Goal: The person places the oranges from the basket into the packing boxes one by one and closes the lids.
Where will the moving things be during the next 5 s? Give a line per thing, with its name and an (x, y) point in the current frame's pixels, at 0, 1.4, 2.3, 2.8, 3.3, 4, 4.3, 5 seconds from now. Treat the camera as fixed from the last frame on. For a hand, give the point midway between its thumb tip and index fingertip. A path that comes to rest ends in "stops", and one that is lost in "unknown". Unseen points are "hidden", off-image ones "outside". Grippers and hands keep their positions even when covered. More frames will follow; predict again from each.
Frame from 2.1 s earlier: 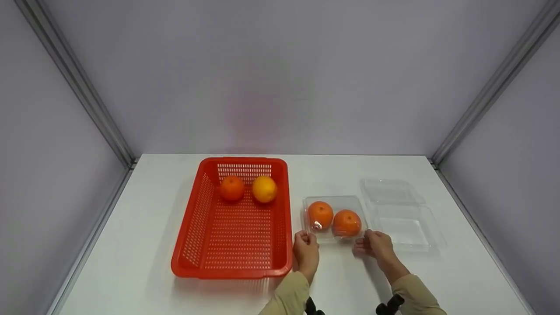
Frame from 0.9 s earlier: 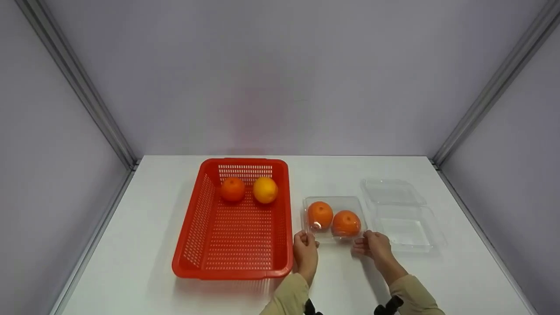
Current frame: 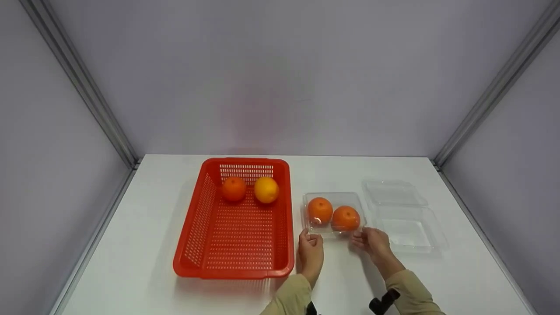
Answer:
clear plastic box with two oranges: (333, 214) (326, 189) (321, 181) stops
left hand: (314, 230) (333, 224) (286, 219) (272, 223) (257, 223) (219, 219) (197, 216) (186, 222)
right hand: (360, 227) (353, 203) (344, 193) (342, 195) (351, 202) (376, 212) (383, 220) (382, 227)

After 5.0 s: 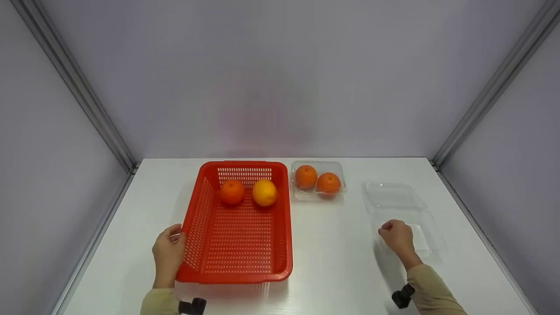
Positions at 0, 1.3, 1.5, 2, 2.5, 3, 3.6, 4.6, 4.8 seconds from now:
clear plastic clamshell box: (402, 217) (378, 233) (376, 235) (376, 235) (376, 235) (375, 236) (376, 233) (342, 230) (333, 229)
right hand: (382, 229) (354, 239) (367, 233) (401, 228) (406, 229) (404, 229) (403, 229) (371, 219) (362, 217)

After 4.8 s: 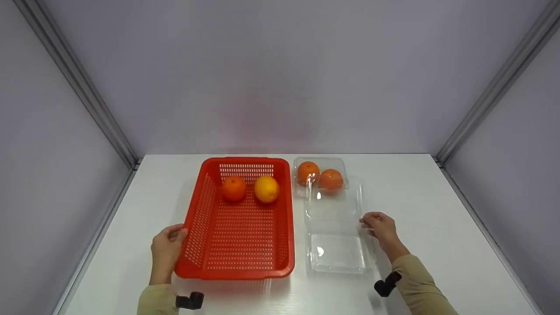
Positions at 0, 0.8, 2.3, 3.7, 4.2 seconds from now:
clear plastic clamshell box: (335, 226) (324, 223) (321, 220) stops
left hand: (187, 226) (188, 226) (190, 226) (189, 227) (193, 212)
right hand: (365, 214) (355, 209) (337, 203) (290, 265) (292, 266)

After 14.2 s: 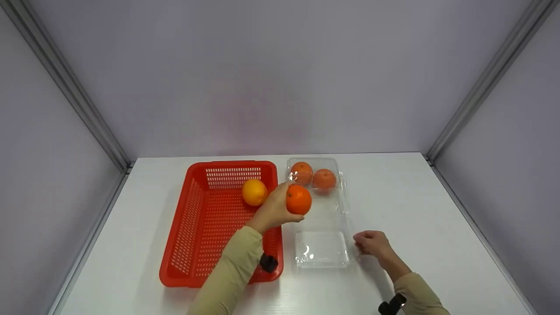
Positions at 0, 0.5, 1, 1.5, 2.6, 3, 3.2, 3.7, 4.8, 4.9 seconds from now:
dark orange fruit: hidden (302, 204) (308, 207) (318, 213) (333, 225) (335, 227) (335, 228) (335, 231) (335, 235) (336, 236)

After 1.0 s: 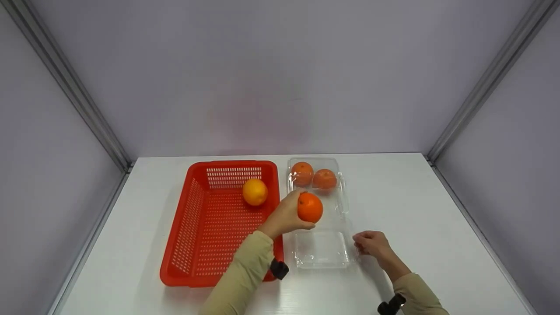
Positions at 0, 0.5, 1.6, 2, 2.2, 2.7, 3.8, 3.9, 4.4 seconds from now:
dark orange fruit: (309, 207) (319, 213) (333, 225) (335, 227) (335, 228) (336, 231) (336, 235) stops
left hand: (313, 206) (322, 212) (335, 225) (337, 226) (337, 228) (337, 230) (338, 234) stops

